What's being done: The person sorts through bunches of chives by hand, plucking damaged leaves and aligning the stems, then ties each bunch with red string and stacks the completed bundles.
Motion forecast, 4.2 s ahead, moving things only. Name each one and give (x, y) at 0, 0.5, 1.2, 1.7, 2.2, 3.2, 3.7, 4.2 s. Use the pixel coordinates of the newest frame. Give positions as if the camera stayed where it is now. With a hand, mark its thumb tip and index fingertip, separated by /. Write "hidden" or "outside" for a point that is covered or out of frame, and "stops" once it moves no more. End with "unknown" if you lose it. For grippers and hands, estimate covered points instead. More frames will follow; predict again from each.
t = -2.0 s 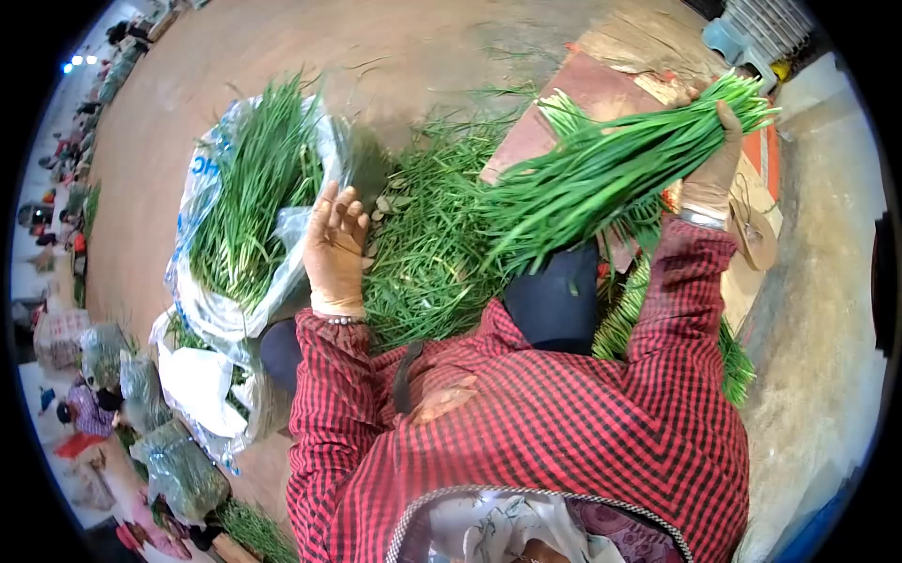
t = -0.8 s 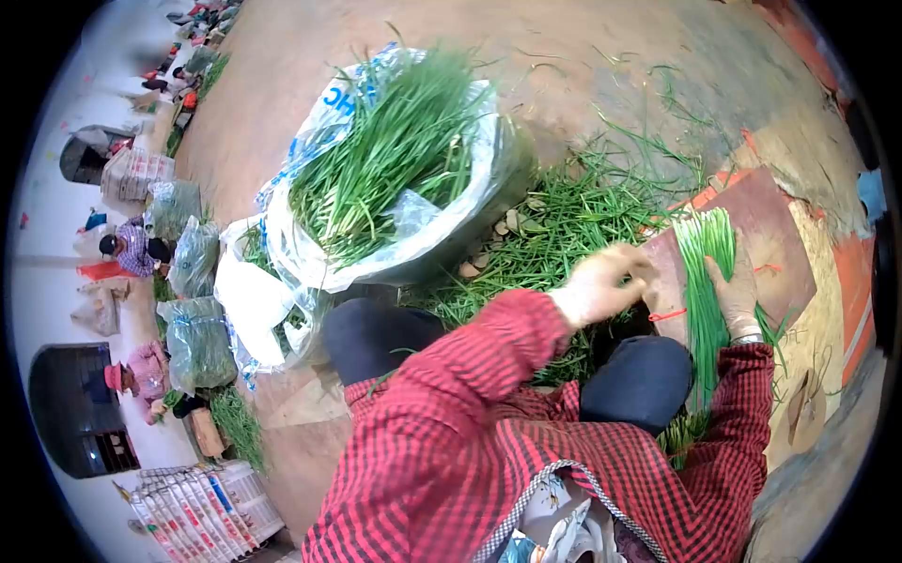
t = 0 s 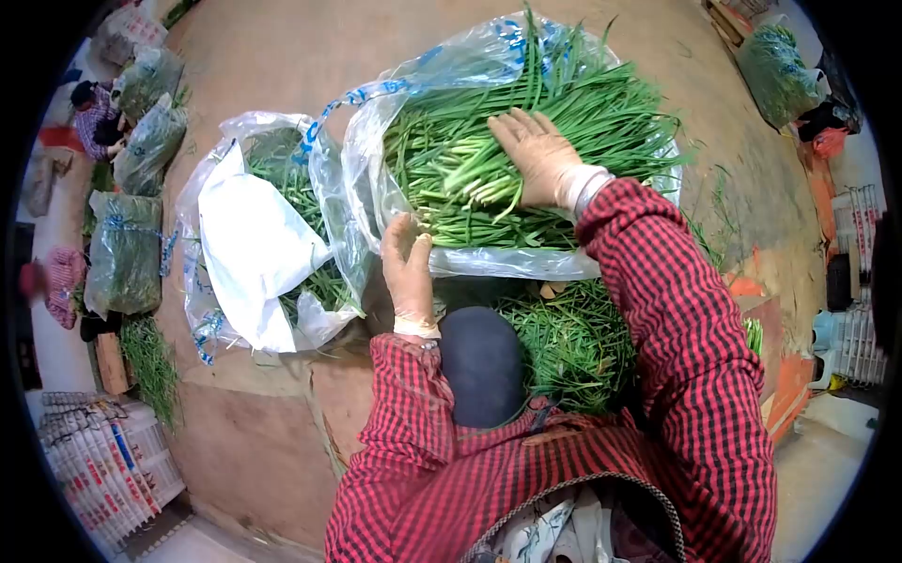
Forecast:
thick bunch of long green chives: (550, 152) (531, 211) (522, 213) (521, 200) (542, 209) (543, 217) (859, 321) (748, 451)
left hand: (424, 237)/(405, 215) (425, 258)/(416, 230) (412, 256)/(404, 230) (406, 218)/(434, 195) (448, 208)/(460, 183) (495, 223)/(498, 181) (503, 218)/(495, 180) (753, 447)/(770, 391)
right hand: (520, 187)/(498, 120) (484, 240)/(452, 191) (484, 234)/(489, 194) (498, 230)/(503, 179) (489, 224)/(460, 154) (510, 206)/(510, 160) unknown

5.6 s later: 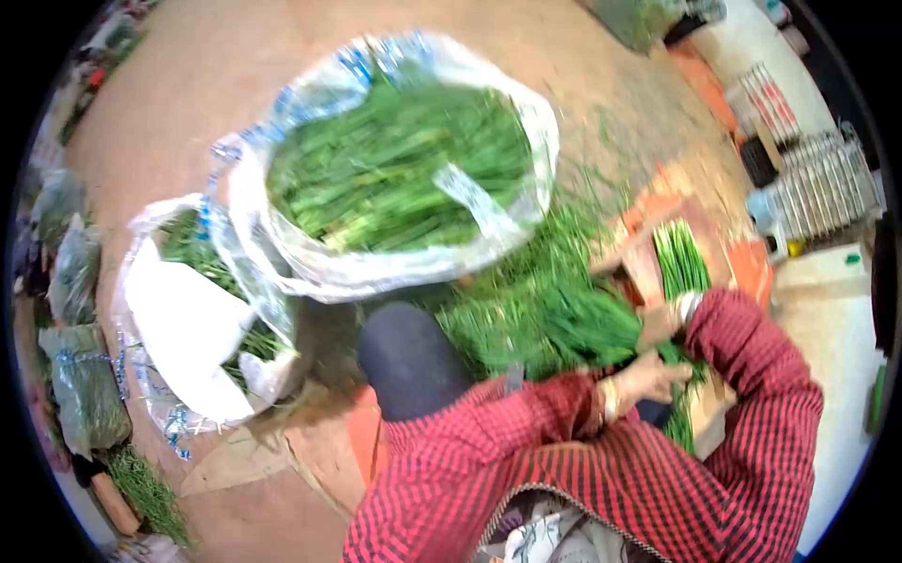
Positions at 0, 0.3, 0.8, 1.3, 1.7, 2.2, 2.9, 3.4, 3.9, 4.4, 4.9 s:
thick bunch of long green chives: (595, 324) (588, 301) (619, 282) (581, 327) (659, 302) (574, 377) (498, 404) (484, 397) (479, 394) (491, 393) (478, 397)
left hand: (685, 368)/(682, 361) (646, 367)/(655, 364) (607, 323)/(631, 348) (592, 342)/(599, 347) (646, 385)/(648, 351) (545, 478)/(546, 424) (502, 488)/(506, 446) (489, 487)/(490, 448) (486, 482)/(479, 458) (493, 487)/(489, 463) (482, 485)/(475, 465)
right hand: (642, 357)/(636, 334) (651, 329)/(638, 287) (659, 301)/(658, 269) (591, 398)/(603, 359) (678, 333)/(635, 312) (658, 264)/(620, 242) (626, 305)/(633, 293) (591, 309)/(588, 310) (632, 274)/(637, 255) (578, 354)/(575, 343) (602, 345)/(593, 339)

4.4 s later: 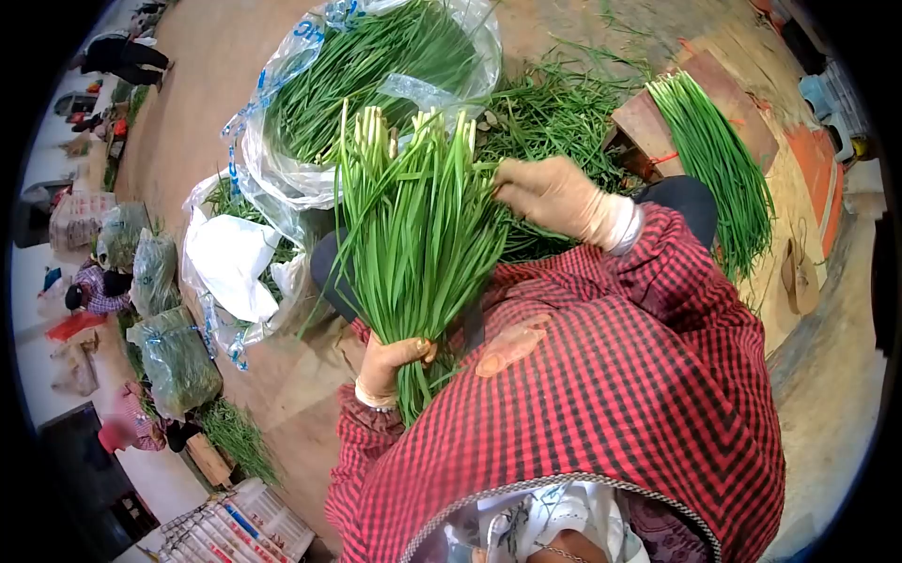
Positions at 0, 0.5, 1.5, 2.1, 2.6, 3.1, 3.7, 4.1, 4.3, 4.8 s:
thick bunch of long green chives: (416, 246) (408, 252) (436, 256) (452, 253) (456, 234) (432, 239) (428, 236) (394, 250) (409, 256) (414, 269)
left hand: (424, 345)/(428, 322) (415, 343)/(417, 325) (430, 349)/(431, 322) (450, 355)/(447, 309) (451, 338)/(449, 306) (413, 333)/(408, 297) (401, 323)/(393, 266) (349, 332)/(357, 275) (355, 323)/(371, 273) (361, 331)/(365, 288)
right hand: (501, 198)/(500, 188) (534, 187)/(546, 190) (573, 87)/(573, 105) (525, 152)/(526, 148) (510, 216)/(490, 206) (512, 178)/(517, 166) (480, 208)/(486, 170) (564, 158)/(571, 145) (496, 168)/(504, 151) (557, 159)/(562, 148)

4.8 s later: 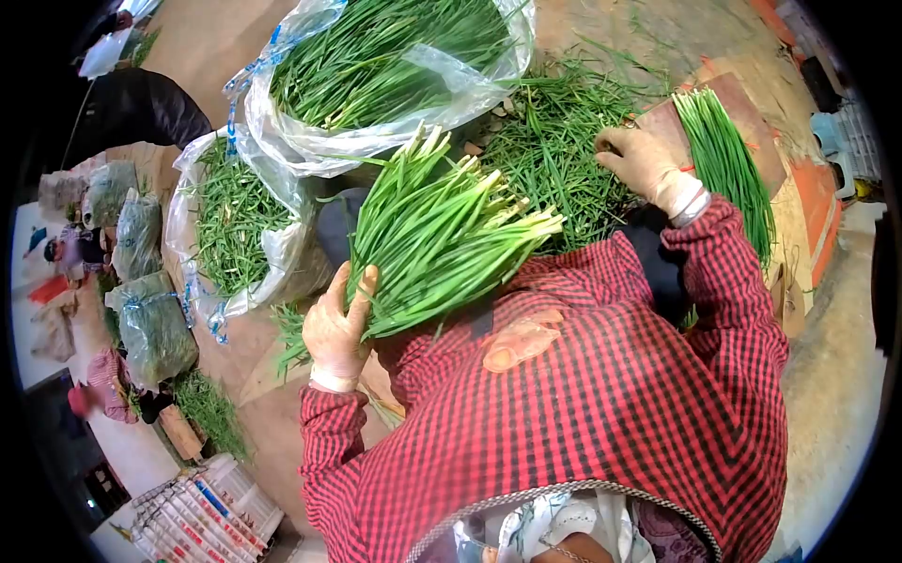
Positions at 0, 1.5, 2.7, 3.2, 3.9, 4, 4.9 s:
thick bunch of long green chives: (426, 251) (455, 282) (464, 262) (464, 251) (484, 239) (496, 235) (485, 225)
left hand: (360, 313)/(372, 266) (381, 308)/(413, 278) (390, 311)/(395, 270) (395, 314)/(403, 257) (453, 317)/(456, 273) (459, 324)/(462, 281) (474, 320)/(473, 287)
right hand: (587, 155)/(591, 144) (482, 223)/(478, 211) (588, 133)/(583, 147) (565, 155)/(548, 150) (513, 180)/(505, 153) (539, 109)/(531, 97) (553, 167)/(546, 128)

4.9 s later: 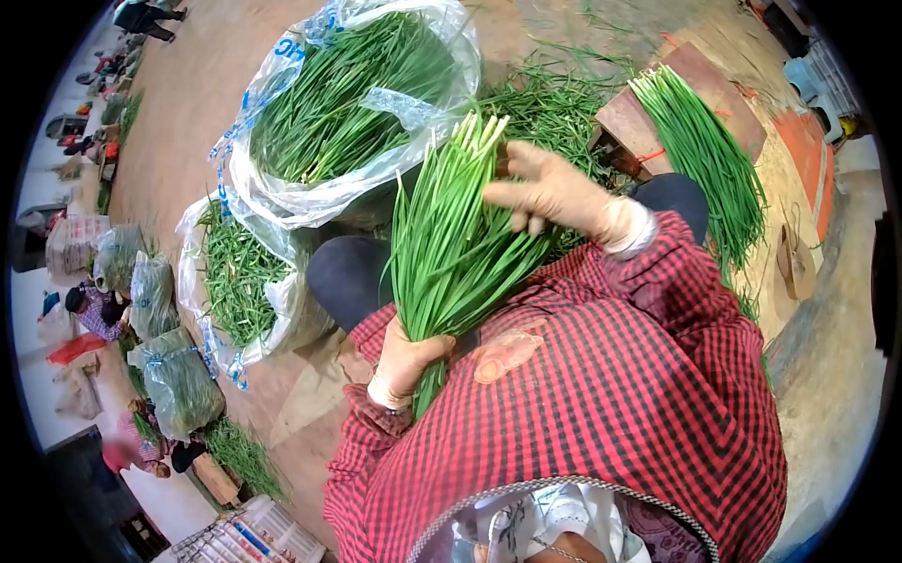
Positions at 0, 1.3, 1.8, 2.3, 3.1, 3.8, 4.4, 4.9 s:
thick bunch of long green chives: (451, 253) (467, 254) (470, 254) (428, 232) (442, 229) (465, 246) (421, 189) (533, 126)
left hand: (453, 343)/(449, 312) (452, 346)/(449, 312) (455, 344)/(452, 303) (422, 335)/(422, 301) (441, 337)/(440, 308) (436, 359)/(437, 315) (433, 290)/(431, 255) (560, 254)/(568, 233)
right hand: (487, 192)/(486, 152) (523, 115)/(517, 119) (515, 191)/(514, 178) (595, 111)/(594, 108) (510, 158)/(500, 145) (479, 125)/(480, 127) (547, 232)/(515, 234) (543, 161)/(478, 166)

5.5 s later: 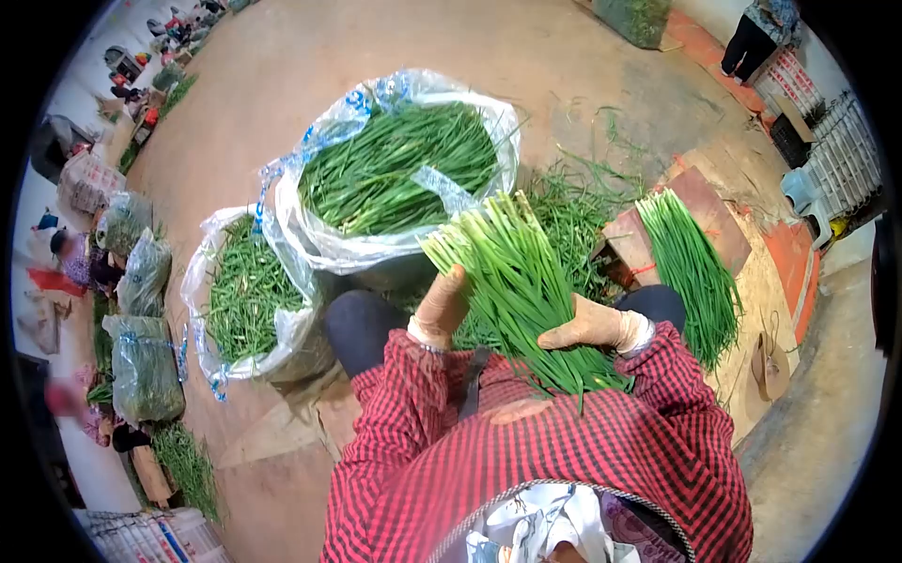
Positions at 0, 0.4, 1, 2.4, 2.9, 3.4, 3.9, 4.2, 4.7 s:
thick bunch of long green chives: (524, 289) (511, 303) (502, 319) (447, 283) (494, 300) (472, 286) (473, 288) (462, 279) (662, 236)
left hand: (454, 268)/(481, 238) (422, 271)/(452, 240) (438, 262)/(467, 227) (325, 231)/(328, 194) (398, 231)/(404, 182) (344, 251)/(346, 202) (360, 247)/(352, 205) (395, 228)/(375, 183) (652, 159)/(650, 125)
right hand: (538, 345)/(512, 306) (533, 320)/(525, 284) (501, 312)/(506, 281) (569, 303)/(558, 278) (488, 232)/(481, 204) (531, 301)/(529, 302) (533, 313)/(527, 310) (572, 298)/(579, 226) (634, 249)/(647, 180)

